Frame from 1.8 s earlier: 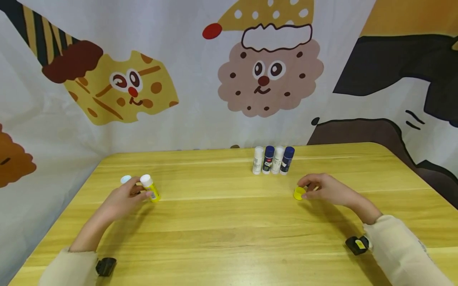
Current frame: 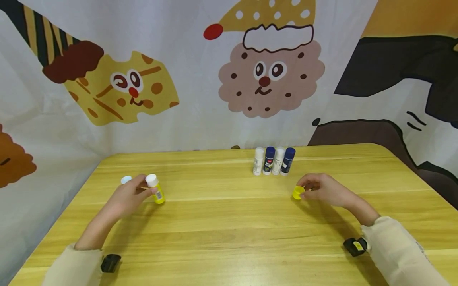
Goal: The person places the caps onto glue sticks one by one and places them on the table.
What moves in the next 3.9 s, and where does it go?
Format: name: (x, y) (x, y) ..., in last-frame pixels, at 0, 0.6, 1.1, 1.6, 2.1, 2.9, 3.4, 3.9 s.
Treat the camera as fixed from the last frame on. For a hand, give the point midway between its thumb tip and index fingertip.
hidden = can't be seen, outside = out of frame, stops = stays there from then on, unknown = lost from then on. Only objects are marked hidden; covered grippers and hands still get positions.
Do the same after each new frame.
yellow glue stick: (155, 189) (167, 187) (173, 189) (181, 187) (194, 185) (213, 191) (221, 192) (227, 194)
yellow glue stick cap: (298, 192) (293, 189) (287, 188) (281, 182) (273, 182) (259, 184) (251, 187) (247, 191)
left hand: (157, 188) (169, 187) (175, 187) (186, 183) (198, 186) (217, 193) (225, 194) (231, 196)
right hand: (300, 192) (293, 190) (288, 188) (280, 183) (272, 183) (256, 186) (249, 190) (245, 194)

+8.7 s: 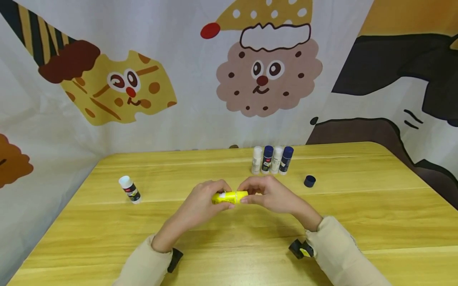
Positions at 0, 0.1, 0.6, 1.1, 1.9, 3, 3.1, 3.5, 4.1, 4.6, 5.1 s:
yellow glue stick: (227, 198) (227, 198) (227, 198) (227, 197) (229, 193) (232, 189) (235, 187) (242, 185) (249, 183) (256, 180) (269, 178)
yellow glue stick cap: (242, 197) (242, 197) (242, 197) (242, 196) (242, 190) (251, 181) (254, 179) (260, 175) (265, 172) (270, 170) (282, 167)
left hand: (233, 203) (233, 203) (233, 204) (233, 202) (234, 198) (229, 194) (227, 193) (224, 191) (221, 189) unknown
right hand: (241, 199) (241, 199) (240, 200) (241, 198) (242, 194) (251, 186) (253, 184) (258, 180) (262, 177) (267, 174) (279, 171)

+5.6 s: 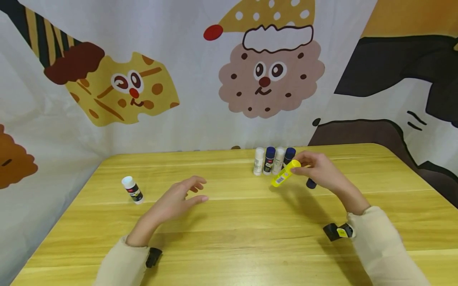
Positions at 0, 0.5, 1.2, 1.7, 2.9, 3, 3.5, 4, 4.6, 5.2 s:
yellow glue stick: (283, 176) (292, 173) (299, 168) (300, 165) stops
yellow glue stick cap: (295, 165) (303, 162) (307, 156) (306, 154) (301, 152) stops
left hand: (208, 191) (203, 191) (193, 191) (187, 192) (176, 193) (176, 193) (170, 193) (162, 196) (150, 198) (133, 201)
right hand: (293, 167) (301, 164) (306, 156) (305, 153) (301, 152) (301, 152) (303, 154) (307, 158) (313, 168) (316, 176)

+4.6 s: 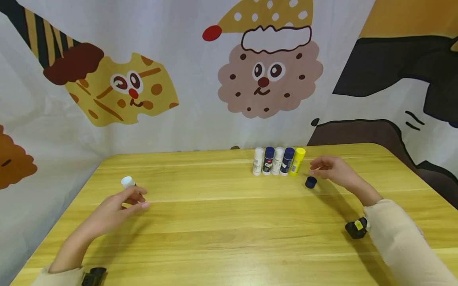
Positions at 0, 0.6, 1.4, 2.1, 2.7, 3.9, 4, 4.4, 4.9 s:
navy glue stick with white tip: (129, 184) (129, 184) (129, 184) (132, 191) (133, 191) (138, 191) (138, 191) (147, 190) (157, 192)
navy glue stick cap: (311, 182) (311, 182) (310, 182) (310, 182) (311, 182) (311, 183) (310, 182) (303, 181) (292, 182)
left hand: (149, 198) (132, 201) (124, 194) (130, 189) (134, 190) (139, 192) (139, 192) (150, 191) (160, 194)
right hand: (312, 168) (314, 175) (314, 179) (313, 181) (314, 182) (313, 182) (313, 182) (306, 182) (295, 183)

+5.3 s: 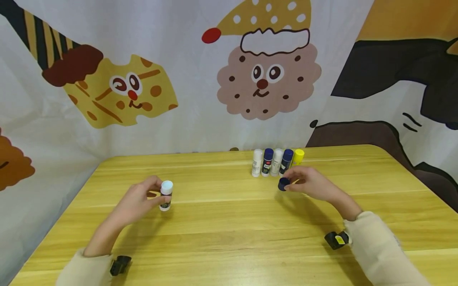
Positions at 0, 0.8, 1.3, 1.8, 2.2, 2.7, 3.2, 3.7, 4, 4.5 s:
navy glue stick with white tip: (166, 195) (177, 195) (187, 192) (200, 195) (210, 196) (218, 199) (224, 202) (227, 205) stops
navy glue stick cap: (284, 184) (273, 186) (268, 188) (263, 189) (260, 191) (256, 196) (253, 199) (250, 204) stops
left hand: (169, 195) (184, 194) (195, 195) (207, 197) (215, 199) (225, 201) (230, 204) (233, 208) stops
right hand: (286, 185) (274, 187) (268, 189) (263, 193) (259, 194) (253, 199) (251, 202) (248, 206) stops

